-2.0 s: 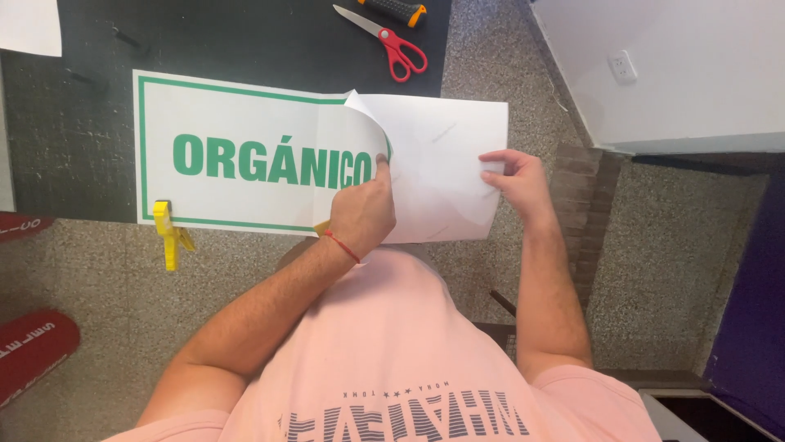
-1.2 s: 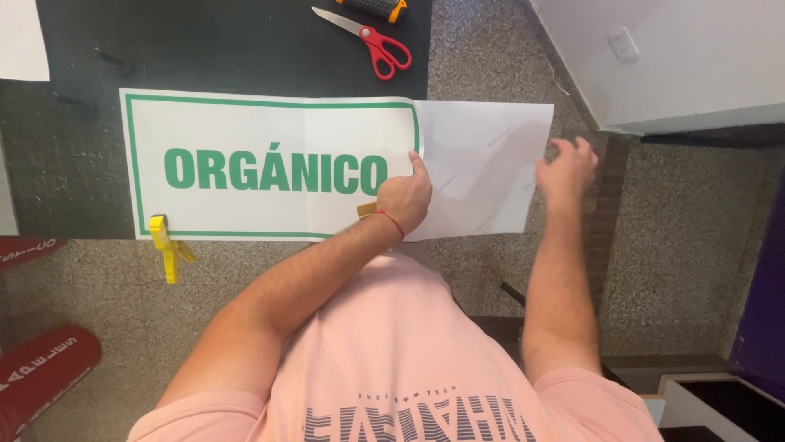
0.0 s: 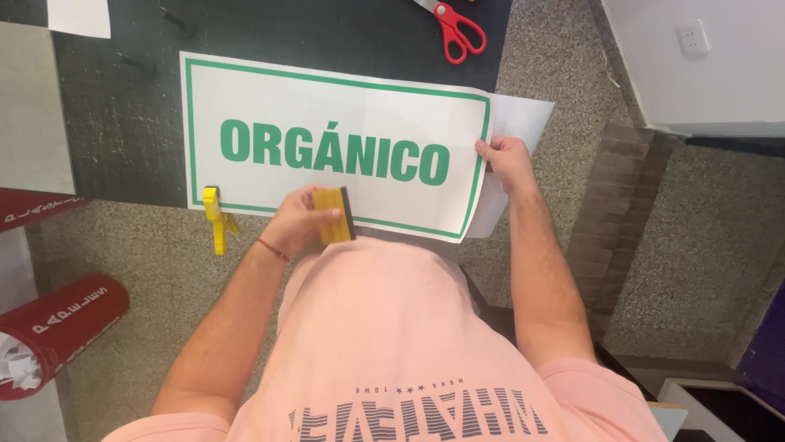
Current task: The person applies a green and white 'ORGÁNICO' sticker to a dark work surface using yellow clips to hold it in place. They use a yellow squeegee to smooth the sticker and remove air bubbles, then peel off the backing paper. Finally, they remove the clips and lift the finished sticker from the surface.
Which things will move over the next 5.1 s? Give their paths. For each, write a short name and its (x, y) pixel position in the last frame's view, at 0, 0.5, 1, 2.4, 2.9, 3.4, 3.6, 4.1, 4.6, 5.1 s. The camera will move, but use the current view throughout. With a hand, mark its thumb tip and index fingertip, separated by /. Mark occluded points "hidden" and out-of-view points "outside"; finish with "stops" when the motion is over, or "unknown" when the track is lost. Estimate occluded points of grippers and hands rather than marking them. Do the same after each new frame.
yellow squeegee: (334, 214) (348, 100) (361, 211) (386, 89) (355, 90) (386, 206) (386, 216) (353, 217) (394, 131) (414, 91)
left hand: (341, 219)/(334, 197) (350, 104)/(338, 97) (363, 214)/(356, 207) (379, 91)/(382, 89) (358, 92)/(343, 85) (386, 211)/(376, 202) (383, 215)/(377, 212) (359, 229)/(356, 222) (395, 134)/(398, 132) (402, 88)/(408, 88)

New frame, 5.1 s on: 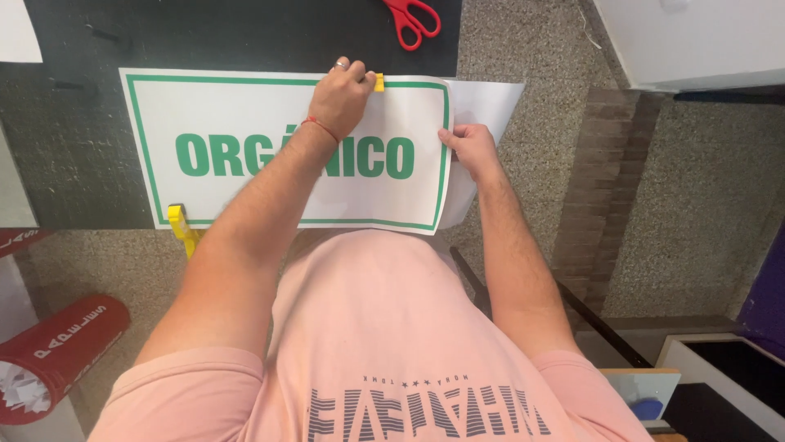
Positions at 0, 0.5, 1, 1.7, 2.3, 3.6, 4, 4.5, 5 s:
yellow squeegee: (373, 82) (340, 96) (378, 200) (322, 205) (370, 195) (365, 113) (348, 99) (373, 94) (376, 98)
left hand: (360, 80)/(367, 79) (345, 105)/(328, 103) (379, 207)/(364, 201) (328, 206)/(314, 205) (378, 192)/(366, 197) (375, 110)/(355, 118) (356, 90)/(339, 109) (385, 88)/(364, 96) (388, 91)/(368, 104)

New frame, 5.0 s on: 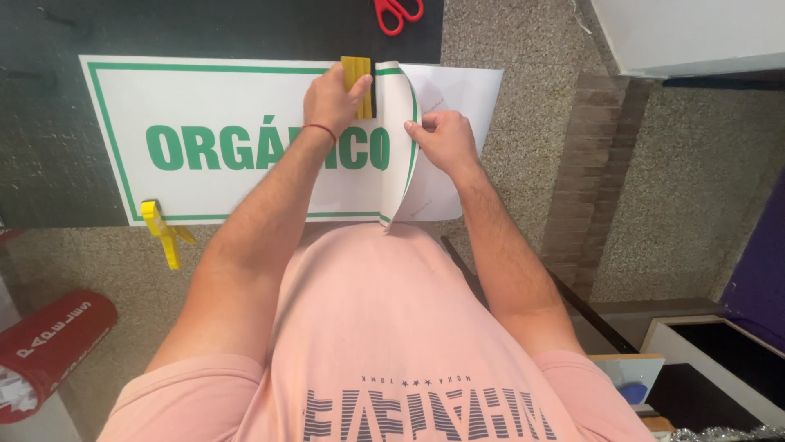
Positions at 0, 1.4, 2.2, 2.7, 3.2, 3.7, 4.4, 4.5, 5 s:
white backing paper: (454, 117) (454, 117) (454, 117) (417, 150) (347, 128) (346, 140) (375, 133) (402, 127) (392, 142)
yellow squeegee: (358, 83) (370, 188) (359, 187) (289, 176) (301, 209) (306, 222) (330, 225) (341, 230) (209, 233)
yellow spring clip: hidden hidden hidden hidden (455, 88) (435, 77) (489, 148) (485, 188) (343, 240)
left hand: (370, 76)/(350, 90) (379, 186)/(358, 190) (366, 193)/(349, 194) (287, 178)/(292, 168) (309, 169)/(308, 175) (302, 176)/(302, 167) (338, 174)/(332, 165) (356, 173)/(351, 160) (269, 217)/(274, 216)
right hand: (408, 123)/(410, 133) (404, 176)/(411, 188) (409, 167)/(417, 165) (452, 166)/(465, 164) (430, 164)/(423, 151) (451, 104)/(449, 87) (493, 171)/(500, 157) (480, 206)/(485, 193) (336, 252)/(352, 250)

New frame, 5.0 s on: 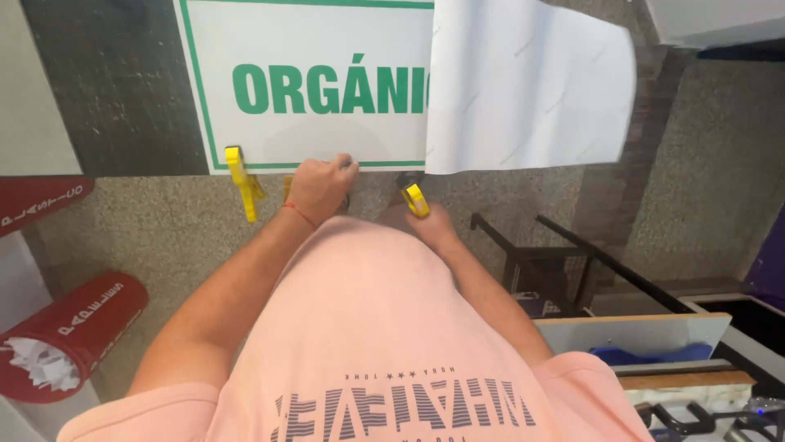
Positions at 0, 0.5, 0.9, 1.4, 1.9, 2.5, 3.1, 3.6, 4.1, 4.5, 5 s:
white backing paper: (527, 88) (527, 88) (527, 88) (474, 89) (515, 95) (572, 90) (585, 83) (584, 85) (588, 82) (591, 82) (598, 78)
yellow squeegee: (290, 189) (289, 202) (289, 202) (365, 187) (414, 178) (400, 95) (448, 86) (461, 171) (427, 156) (459, 84) (476, 27)
yellow spring clip: (416, 199) (378, 172) (363, 186) (525, 143) stops
left hand: (347, 174)/(352, 172) (337, 195)/(353, 172) (341, 196)/(353, 172) (365, 139)/(364, 138) (411, 132)/(404, 138) (408, 85)/(397, 79) (443, 95)/(440, 81) (452, 169)/(453, 171) (430, 172)/(436, 160) (460, 90)/(466, 84) (463, 31)/(475, 26)
right hand: (403, 216)/(415, 216) (380, 189)/(393, 191) (356, 202)/(398, 194) (522, 77)/(512, 88) (541, 100)/(547, 105) (605, 101)/(616, 102) (607, 93)/(619, 96) (608, 91)/(620, 93) (609, 92)/(622, 95) (611, 92)/(623, 95) (617, 93)/(625, 99)

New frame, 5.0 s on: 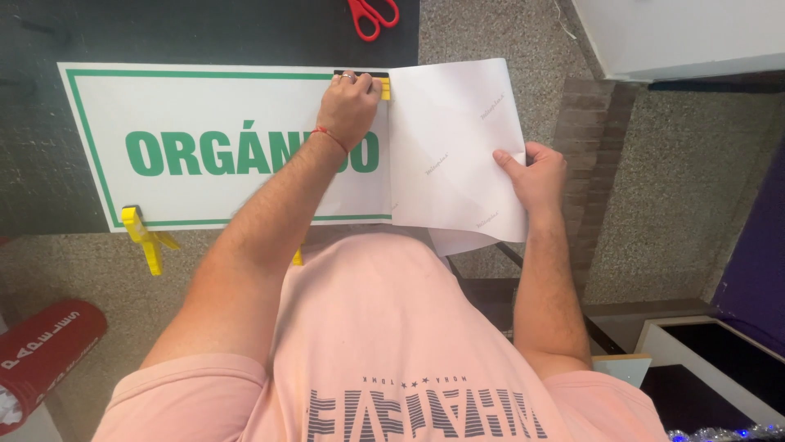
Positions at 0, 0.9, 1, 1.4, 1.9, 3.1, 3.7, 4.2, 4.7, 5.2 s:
white backing paper: (455, 151) (463, 151) (466, 148) (470, 145) (477, 141) (532, 137) (539, 158) (535, 159) (537, 164) (542, 171)
yellow squeegee: (373, 85) (381, 182) (389, 200) (396, 218) (383, 200) (406, 156) (379, 116) (401, 109) (345, 108) (388, 87)
left hand: (361, 89)/(371, 85) (380, 187)/(364, 187) (387, 204)/(373, 203) (389, 227)/(383, 221) (389, 197)/(372, 201) (412, 148)/(390, 155) (384, 107)/(361, 119) (406, 99)/(385, 109) (348, 94)/(331, 107) (390, 77)/(368, 90)
right hand: (497, 155)/(506, 160) (504, 153)/(516, 153) (507, 149)/(520, 150) (512, 145)/(526, 147) (519, 142)/(535, 141) (565, 137)/(580, 139) (573, 159)/(587, 161) (571, 163)/(577, 165) (572, 168)/(578, 169) (577, 175)/(583, 183)

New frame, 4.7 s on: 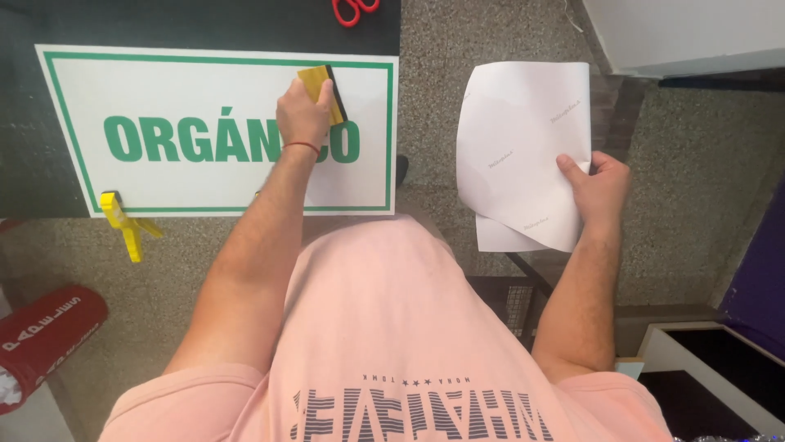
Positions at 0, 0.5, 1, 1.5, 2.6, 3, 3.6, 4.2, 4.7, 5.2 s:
white backing paper: (524, 155) (530, 162) (531, 164) (530, 128) (422, 85) (389, 156) (71, 270) outside outside outside
yellow squeegee: (323, 92) (365, 73) (381, 72) (276, 118) (42, 146) (3, 138) outside stops
yellow spring clip: (125, 225) (125, 225) (125, 225) (125, 225) (125, 225) (125, 225) (125, 225) (125, 225) (140, 207) (130, 250)
yellow spring clip: (268, 216) (268, 216) (268, 216) (268, 216) (268, 216) (268, 216) (268, 216) (315, 196) (369, 262) (333, 142)
left hand: (331, 79)/(315, 93) (375, 63)/(353, 77) (391, 62)/(369, 75) (280, 113)/(270, 116) (46, 149)/(31, 150) (24, 152)/outside (75, 275)/(30, 230) outside (187, 222)/(179, 213) (167, 260)/(164, 258)
right hand: (559, 159)/(566, 161) (565, 168)/(572, 177) (565, 169)/(570, 175) (556, 148)/(570, 141) (457, 149)/(476, 139) (419, 231)/(445, 218) (267, 256)/(267, 240) (293, 218)/(300, 217) (351, 282)/(365, 272) (318, 180)/(328, 146)

